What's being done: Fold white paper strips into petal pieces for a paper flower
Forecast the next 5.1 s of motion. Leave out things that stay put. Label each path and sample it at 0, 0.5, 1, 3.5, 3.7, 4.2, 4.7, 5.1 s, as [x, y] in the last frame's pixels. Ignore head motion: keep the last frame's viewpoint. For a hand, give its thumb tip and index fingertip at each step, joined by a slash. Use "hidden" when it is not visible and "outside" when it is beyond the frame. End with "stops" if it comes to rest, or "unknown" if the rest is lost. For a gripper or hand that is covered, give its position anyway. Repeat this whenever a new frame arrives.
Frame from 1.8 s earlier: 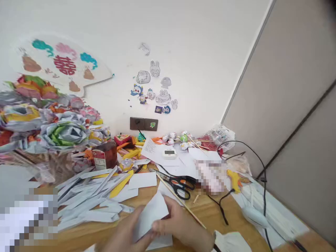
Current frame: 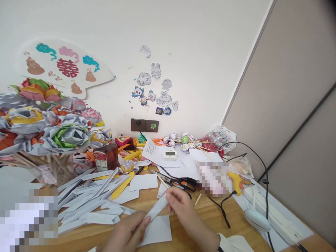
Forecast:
white paper piece folded into a petal: [157, 208] [154, 208] [154, 210] [156, 214] [157, 213] [156, 217] [157, 216] [158, 211]
left hand: [151, 216]/[144, 239] [152, 216]/[146, 235] [152, 218]/[147, 235] [154, 223]/[156, 229] [153, 221]/[153, 231] [156, 223]/[155, 235] unknown
right hand: [167, 193]/[166, 201] [228, 182]/[226, 174] [226, 182]/[222, 173] [159, 217]/[164, 213] [159, 216]/[164, 212] [158, 218]/[164, 215] [157, 221]/[161, 214] [162, 210]/[166, 206]

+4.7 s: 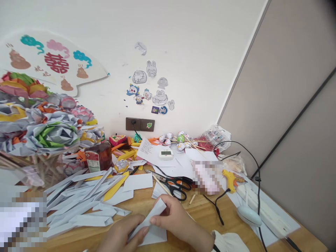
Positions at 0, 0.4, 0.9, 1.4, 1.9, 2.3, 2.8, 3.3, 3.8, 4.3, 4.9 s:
white paper piece folded into a petal: [151, 216] [152, 211] [153, 207] [153, 206] [153, 205] [153, 205] [155, 205] [156, 205] [154, 202] [155, 202] [153, 210]
right hand: [151, 221]/[156, 214] [156, 211]/[161, 206] [159, 204]/[164, 202] [160, 202]/[164, 200] [161, 200]/[166, 198] [159, 205]/[160, 197] [154, 207]/[155, 211] [148, 211]/[152, 211] [146, 208]/[148, 211] [146, 206]/[147, 215] [149, 203]/[154, 208]

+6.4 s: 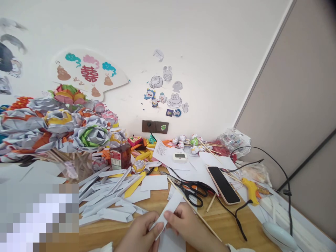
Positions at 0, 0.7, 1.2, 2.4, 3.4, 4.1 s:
white paper piece folded into a petal: [167, 213] [167, 214] [166, 214] [155, 206] [157, 206] [159, 206]
left hand: [167, 218]/[162, 235] [167, 217]/[163, 234] [169, 222]/[164, 232] [162, 210]/[162, 228] [161, 210]/[163, 224] [159, 208]/[165, 223]
right hand: [167, 208]/[172, 227] [164, 216]/[168, 231] [171, 204]/[173, 225] [162, 221]/[154, 206] [162, 229]/[158, 211] [162, 230]/[159, 210]

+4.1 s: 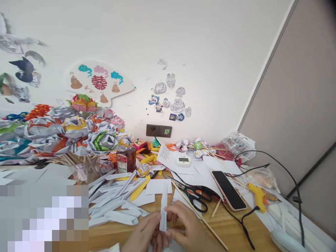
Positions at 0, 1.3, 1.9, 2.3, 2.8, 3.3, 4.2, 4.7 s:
white paper piece folded into a petal: [164, 209] [172, 209] [168, 212] [166, 207] [168, 209] stops
left hand: [164, 211]/[170, 227] [171, 228]/[174, 231] [175, 243]/[175, 229] [170, 221]/[171, 228] [170, 234]/[171, 238] [171, 229]/[168, 229] [171, 228]/[167, 225] [172, 228]/[167, 226]
right hand: [168, 234]/[164, 213] [169, 222]/[172, 209] [172, 232]/[168, 211] [165, 227]/[164, 223] [168, 226]/[166, 225] [168, 227]/[167, 231] [171, 227]/[167, 216] [173, 228]/[167, 215]

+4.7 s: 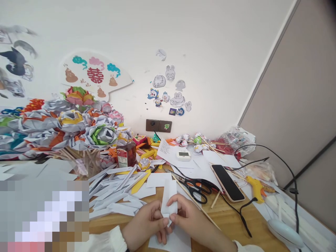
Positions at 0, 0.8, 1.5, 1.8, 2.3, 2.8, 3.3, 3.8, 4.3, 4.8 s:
white paper piece folded into a petal: [169, 200] [170, 199] [169, 200] [170, 198] [170, 199] [169, 199] [169, 198] [170, 203] [170, 219] [167, 228]
left hand: [173, 219]/[168, 217] [175, 215]/[168, 216] [174, 220]/[169, 204] [173, 212]/[171, 208] [173, 211]/[170, 209] [173, 214]/[169, 208] [173, 213]/[168, 207] [175, 219]/[170, 214] [169, 207]/[171, 214] [169, 209]/[168, 217]
right hand: [174, 218]/[168, 207] [172, 212]/[168, 203] [171, 211]/[168, 200] [171, 209]/[169, 198] [169, 210]/[170, 198] [169, 212]/[169, 201] [171, 212]/[169, 200] [175, 202]/[177, 185] [173, 209]/[168, 196] [169, 208]/[163, 205]

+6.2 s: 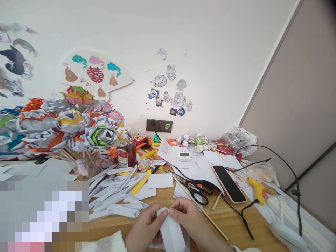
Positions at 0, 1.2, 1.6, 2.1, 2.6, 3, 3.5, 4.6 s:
white paper piece folded into a petal: [171, 232] [167, 235] [168, 231] [167, 233] [168, 232] [168, 235] [170, 236] [168, 240]
left hand: [170, 209]/[165, 221] [168, 208]/[161, 224] [165, 202]/[164, 215] [172, 213]/[164, 217] [168, 205]/[164, 217] [172, 211]/[166, 219] [172, 215]/[166, 221] [172, 219]/[165, 227]
right hand: [169, 210]/[171, 214] [167, 216]/[172, 220] [168, 214]/[174, 217] [166, 213]/[174, 218] [167, 215]/[174, 218] [167, 215]/[174, 219] [168, 216]/[174, 220] [171, 230]/[176, 232]

